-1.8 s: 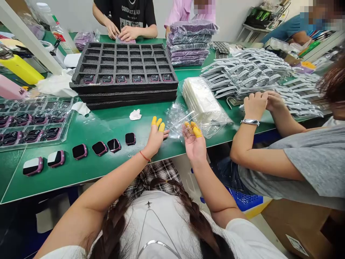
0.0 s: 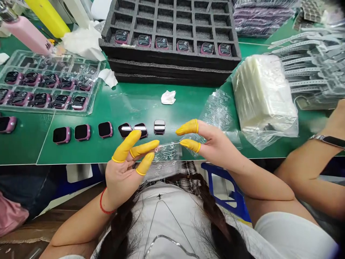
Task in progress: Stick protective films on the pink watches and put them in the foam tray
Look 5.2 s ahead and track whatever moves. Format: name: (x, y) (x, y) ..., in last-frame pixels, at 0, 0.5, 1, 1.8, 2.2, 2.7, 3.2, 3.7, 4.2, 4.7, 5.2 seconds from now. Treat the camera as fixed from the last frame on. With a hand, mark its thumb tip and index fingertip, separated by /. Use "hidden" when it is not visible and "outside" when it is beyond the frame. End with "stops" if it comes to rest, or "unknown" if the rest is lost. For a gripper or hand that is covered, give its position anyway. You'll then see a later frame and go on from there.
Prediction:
clear sheet of printed films: (167, 157) (161, 151) (157, 144) (158, 144) (158, 144) (160, 146) (161, 151) stops
printed screen film: hidden (170, 130) (162, 128) (162, 129) (163, 124) (163, 125) (163, 124) (163, 125) (161, 128) stops
left hand: (152, 157)/(140, 133) (145, 146)/(148, 131) (153, 148)/(163, 129) (154, 148)/(162, 131) (154, 147)/(162, 129) (155, 148)/(165, 134) (157, 147)/(165, 146) (156, 149)/(165, 145) (154, 149)/(164, 144) (154, 148)/(164, 145) (155, 149)/(163, 147)
right hand: (180, 143)/(176, 136) (172, 121)/(175, 124) (164, 118)/(167, 121) (164, 119)/(166, 123) (162, 112)/(168, 119) (163, 113)/(169, 119) (163, 112)/(169, 119) (163, 113)/(168, 119) (163, 118)/(166, 123) stops

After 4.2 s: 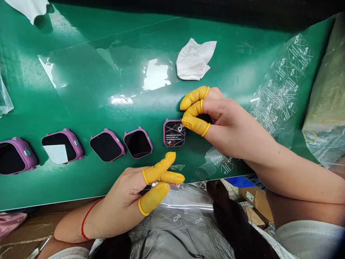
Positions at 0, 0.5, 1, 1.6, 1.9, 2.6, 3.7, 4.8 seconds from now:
clear sheet of printed films: (183, 206) (183, 204) (185, 203) (185, 203) (182, 202) (148, 205) (148, 212) (151, 211)
printed screen film: (175, 133) (175, 133) (175, 133) (175, 133) (164, 145) stops
left hand: (168, 187)/(186, 178) (168, 185)/(184, 176) (169, 184)/(183, 179) (169, 183)/(181, 179) (163, 184)/(172, 149) (139, 207)/(78, 175) (137, 192)/(149, 171) (139, 190)/(153, 188)
right hand: (181, 121)/(188, 131) (181, 121)/(188, 131) (181, 121)/(189, 131) (182, 121)/(189, 131) (200, 106)/(198, 116) (157, 177)/(158, 185) (136, 133)/(145, 142) (130, 134)/(144, 141)

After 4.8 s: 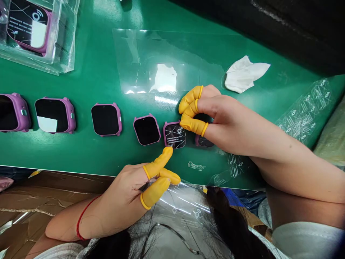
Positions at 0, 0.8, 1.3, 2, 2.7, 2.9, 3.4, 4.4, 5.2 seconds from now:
clear sheet of printed films: (182, 200) (167, 194) (153, 210) (143, 187) (152, 195) (154, 193) (156, 192) (156, 192) (117, 188)
printed screen film: hidden hidden hidden (146, 140) (146, 131) (146, 130) (146, 131) (147, 130) (138, 132)
left hand: (170, 179)/(183, 180) (136, 185)/(129, 167) (131, 206)/(113, 198) (131, 182)/(122, 160) (143, 186)/(153, 154) (144, 186)/(158, 158) (144, 184)/(162, 168) (146, 184)/(162, 176) (110, 184)/(45, 130)
right hand: (178, 123)/(187, 133) (196, 227)/(173, 181) (163, 190)/(155, 155) (152, 137)/(162, 139) (150, 117)/(156, 128) (149, 117)/(156, 127) (149, 117)/(154, 127) (149, 117)/(155, 127) (136, 159)/(132, 165)

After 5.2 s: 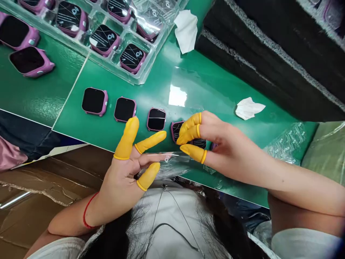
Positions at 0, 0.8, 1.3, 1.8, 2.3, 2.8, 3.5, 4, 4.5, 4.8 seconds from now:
clear sheet of printed films: (168, 164) (155, 159) (159, 157) (160, 159) (160, 159) (161, 158) (160, 157) (161, 157) (153, 156) (135, 170)
left hand: (158, 163)/(133, 117) (142, 165)/(155, 149) (149, 156)/(158, 132) (150, 156)/(161, 152) (150, 158)/(161, 153) (151, 156)/(161, 149) (151, 156)/(161, 150) (150, 155)/(161, 151) (136, 155)/(132, 124) (103, 162)/(84, 128)
right hand: (185, 147)/(181, 150) (168, 108)/(175, 113) (164, 109)/(170, 116) (164, 110)/(169, 116) (164, 110)/(168, 117) (162, 110)/(168, 117) (164, 111)/(169, 117) (165, 111)/(169, 117) (168, 133)/(164, 122) (159, 166)/(145, 155)

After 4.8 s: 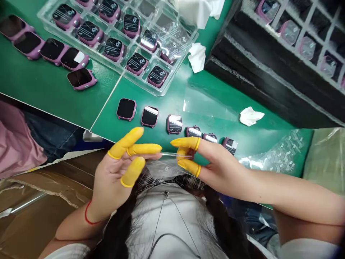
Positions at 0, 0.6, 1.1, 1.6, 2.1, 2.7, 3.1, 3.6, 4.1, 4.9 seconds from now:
pink watch: (150, 117) (153, 132) (169, 153) stops
clear sheet of printed films: (168, 163) (170, 181) (185, 183) (173, 188) (173, 181) (170, 180) (160, 182) (164, 187) stops
printed screen film: hidden hidden hidden hidden hidden hidden (189, 161) (172, 154) stops
left hand: (142, 156)/(136, 127) (155, 144)/(164, 116) (158, 183)/(144, 166) (155, 188)/(144, 161) (158, 184)/(151, 155) (157, 187)/(155, 160) (157, 174)/(159, 150) (157, 179)/(165, 171) (159, 180)/(169, 170) (161, 179)/(172, 164)
right hand: (184, 161)/(173, 151) (190, 177)/(181, 159) (199, 174)/(188, 160) (195, 169)/(184, 163) (189, 170)/(186, 169) (184, 176)/(184, 176) (195, 163)/(198, 165) (178, 147)/(183, 154) (175, 146)/(181, 152) (175, 146)/(182, 153)

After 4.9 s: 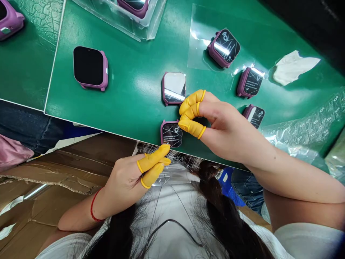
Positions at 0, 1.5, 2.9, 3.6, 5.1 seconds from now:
pink watch: (250, 82) (250, 82) (255, 73) (277, 55) (277, 55)
pink watch: (171, 134) (171, 134) (216, 107) (266, 110) (266, 110)
pink watch: (91, 68) (91, 68) (175, 122) (187, 131) (187, 131)
clear sheet of printed films: (164, 176) (165, 173) hidden (184, 178) (169, 170)
printed screen film: (172, 134) (172, 134) (218, 107) (268, 110) (268, 110)
left hand: (161, 168)/(173, 148) (148, 161)/(152, 149) (164, 133)/(166, 117) (182, 178)/(155, 117) (164, 153)/(176, 144)
right hand: (176, 123)/(187, 133) (188, 141)/(183, 117) (208, 113)/(218, 85) (202, 159)/(198, 160) (185, 109)/(193, 119)

